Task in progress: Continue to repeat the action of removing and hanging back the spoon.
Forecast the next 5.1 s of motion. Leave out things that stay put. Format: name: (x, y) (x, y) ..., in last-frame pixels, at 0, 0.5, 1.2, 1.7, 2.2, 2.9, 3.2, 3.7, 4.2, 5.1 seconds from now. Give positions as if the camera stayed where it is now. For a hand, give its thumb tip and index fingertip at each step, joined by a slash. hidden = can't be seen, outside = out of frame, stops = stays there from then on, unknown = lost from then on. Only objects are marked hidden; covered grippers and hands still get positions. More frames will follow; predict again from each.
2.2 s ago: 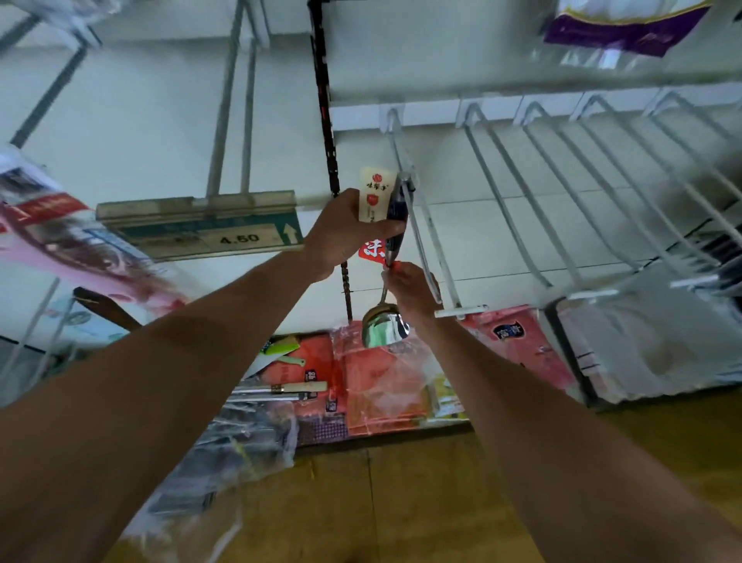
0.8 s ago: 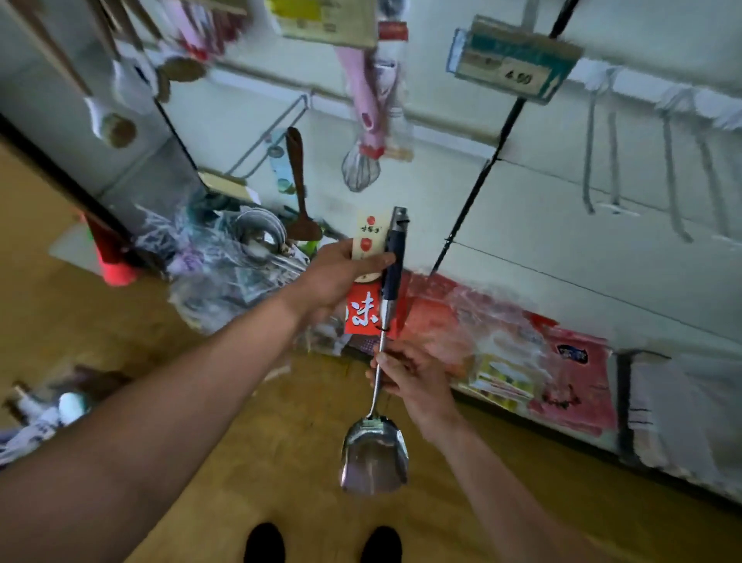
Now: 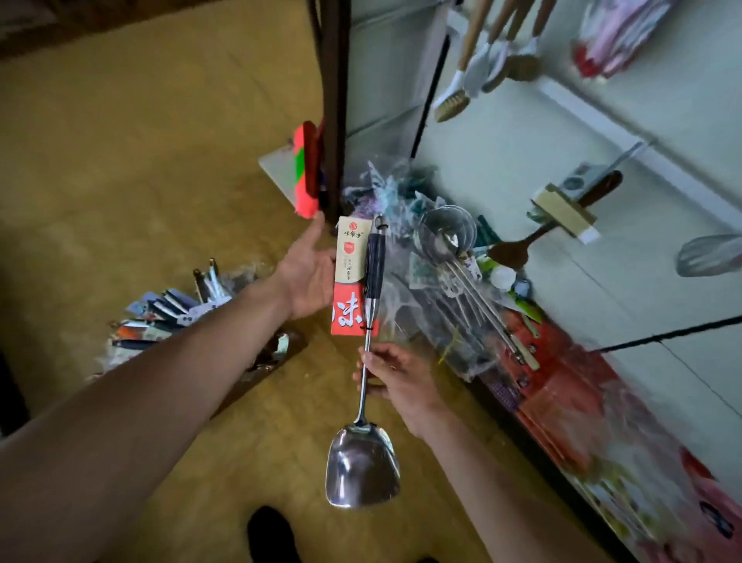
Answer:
steel spatula with black handle and red-cream label: (368, 348) (146, 324) (148, 310) (176, 345) (173, 347) (160, 323) (121, 271) (113, 195) (226, 205) outside
left hand: (320, 212)/(367, 255) (122, 244)/(127, 248) (96, 306)/(102, 327) (119, 365)/(119, 385) (114, 361)/(96, 373) (80, 325)/(83, 332) (62, 238)/(79, 248) (89, 131)/(113, 144) (241, 140)/(250, 150) outside
right hand: (364, 357)/(362, 357) (152, 339)/(153, 338) (157, 308)/(161, 310) (183, 341)/(184, 342) (191, 342)/(187, 342) (178, 327)/(177, 322) (140, 287)/(140, 287) (120, 221)/(122, 217) (221, 223)/(222, 219) (723, 517)/(726, 512)

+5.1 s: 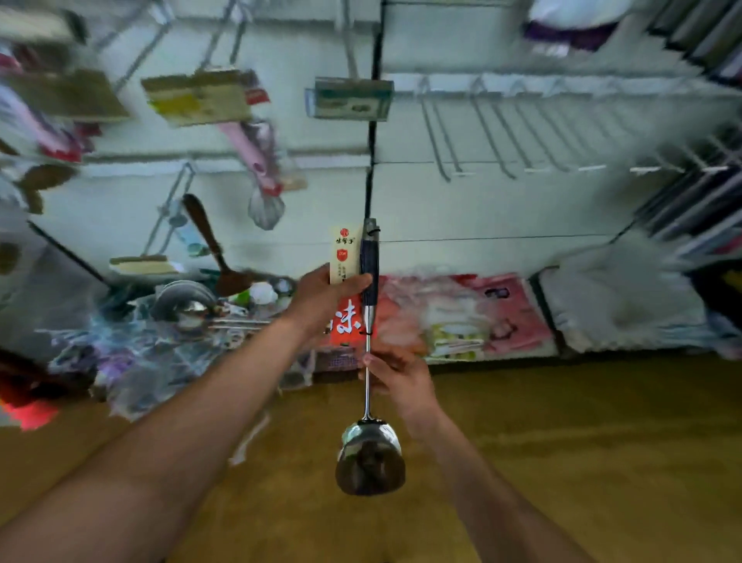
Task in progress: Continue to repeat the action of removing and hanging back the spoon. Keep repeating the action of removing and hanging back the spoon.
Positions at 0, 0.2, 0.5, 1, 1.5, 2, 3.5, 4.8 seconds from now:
steel spatula with black handle and red-cream label: (369, 345) (424, 325) (435, 307) (439, 298) (442, 299) (440, 295) (422, 246) (399, 201)
left hand: (369, 281)/(363, 276) (433, 261)/(426, 256) (443, 249)/(438, 241) (447, 232)/(442, 229) (447, 234)/(442, 231) (447, 234)/(442, 230) (428, 192)/(424, 190) (148, 390)/(137, 396)
right hand: (364, 361)/(364, 356) (421, 337)/(420, 333) (431, 321)/(432, 315) (434, 307)/(434, 303) (436, 309)/(438, 303) (436, 307)/(436, 301) (418, 255)/(411, 249) (243, 350)/(252, 341)

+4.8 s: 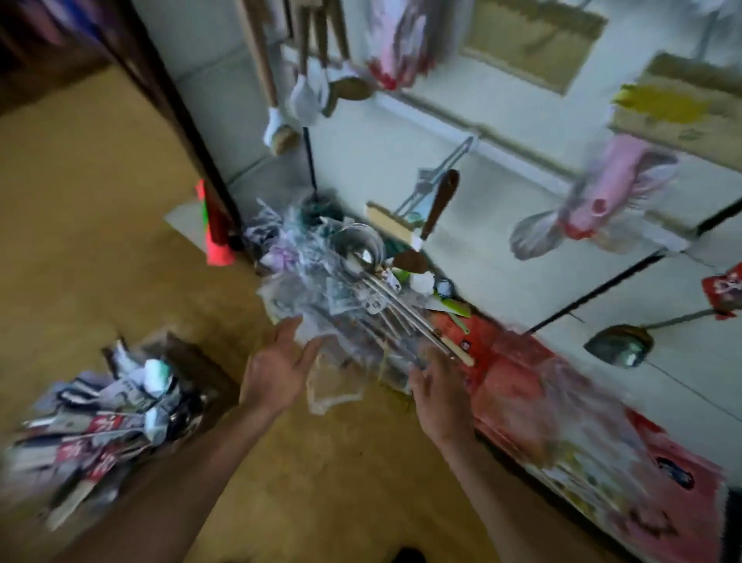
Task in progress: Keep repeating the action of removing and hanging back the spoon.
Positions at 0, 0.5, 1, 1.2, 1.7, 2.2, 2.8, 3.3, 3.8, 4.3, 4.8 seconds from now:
steel spatula with black handle and red-cream label: (93, 439) (93, 439) (93, 439) (93, 439) (86, 439) (102, 437) (15, 387) (6, 290) (222, 320) (571, 508) outside
left hand: (319, 336)/(302, 326) outside outside outside (29, 457)/(25, 470) (39, 442)/(47, 459) outside outside (224, 237)/(237, 244) (642, 438)/(617, 423) outside
right hand: (412, 360)/(417, 349) (35, 336)/(74, 298) outside outside (88, 432)/(92, 425) (107, 432)/(107, 432) (23, 400)/(29, 397) outside/(0, 317) (227, 346)/(215, 354) (518, 494)/(524, 492) outside/(712, 556)

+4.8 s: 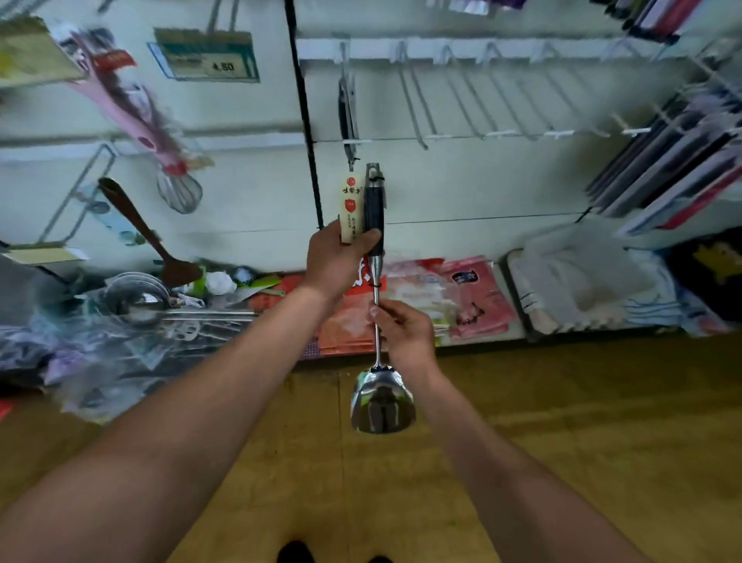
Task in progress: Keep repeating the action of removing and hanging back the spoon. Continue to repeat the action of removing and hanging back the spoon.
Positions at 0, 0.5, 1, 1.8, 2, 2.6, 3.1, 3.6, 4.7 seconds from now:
steel spatula with black handle and red-cream label: (377, 296) (358, 272) (358, 250) (346, 179) (335, 169) (331, 205) stops
left hand: (377, 233)/(374, 234) (356, 216)/(353, 213) (358, 200)/(351, 205) (325, 173)/(306, 162) (258, 219)/(245, 216) outside outside outside outside
right hand: (374, 312)/(375, 303) (357, 295)/(355, 285) (361, 276)/(358, 268) (345, 193)/(347, 200) (323, 213)/(326, 219) outside outside outside outside

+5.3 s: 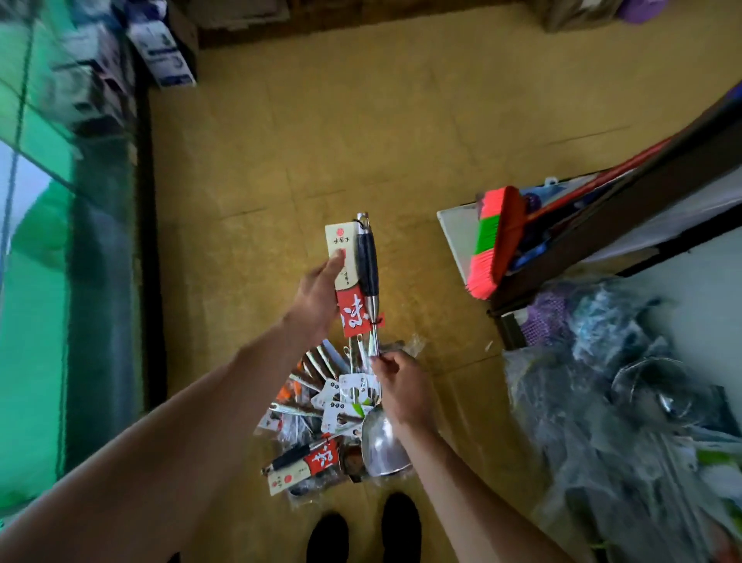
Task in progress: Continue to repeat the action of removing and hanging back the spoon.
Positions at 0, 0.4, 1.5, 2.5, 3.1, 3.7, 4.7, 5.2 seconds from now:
steel spatula with black handle and red-cream label: (374, 342) (503, 338) outside outside outside outside hidden hidden
left hand: (344, 252)/(361, 272) (564, 273)/(557, 259) unknown
right hand: (369, 355)/(373, 364) (484, 356)/(480, 364) outside outside outside outside outside/(614, 536) (401, 436)/(415, 390)

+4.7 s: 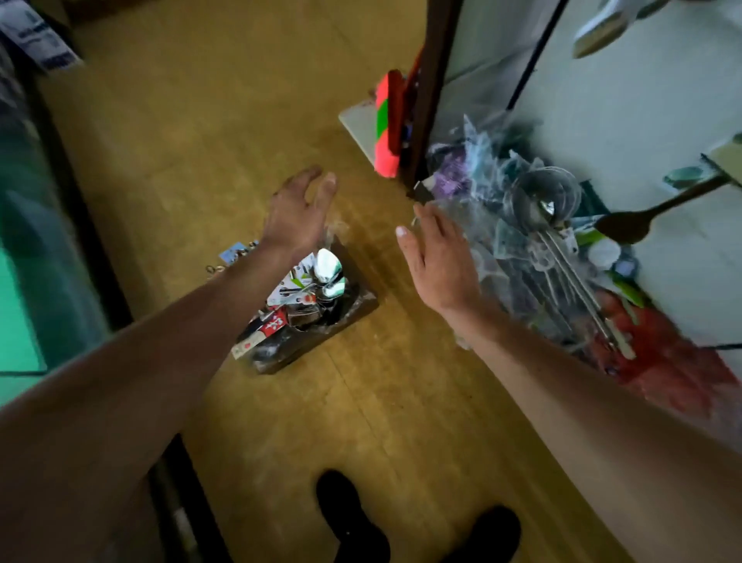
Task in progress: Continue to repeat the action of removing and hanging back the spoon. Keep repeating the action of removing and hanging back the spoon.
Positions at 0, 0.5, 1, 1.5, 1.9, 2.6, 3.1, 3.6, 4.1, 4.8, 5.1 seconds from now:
steel spatula with black handle and red-cream label: (285, 309) (285, 309) (285, 309) (284, 310) (283, 313) (250, 219) (302, 110) (493, 187) outside outside outside
left hand: (335, 176)/(321, 169) (192, 171)/(189, 172) (207, 219)/(206, 226) (240, 325)/(224, 340) (231, 329)/(229, 342) (176, 169)/(179, 181) outside (551, 54)/(551, 69) outside outside outside
right hand: (401, 226)/(415, 211) (262, 200)/(281, 185) (242, 238)/(253, 227) (289, 301)/(287, 296) (298, 299)/(288, 298) (257, 228)/(258, 220) (293, 112)/(294, 113) (482, 188)/(484, 178) outside outside outside

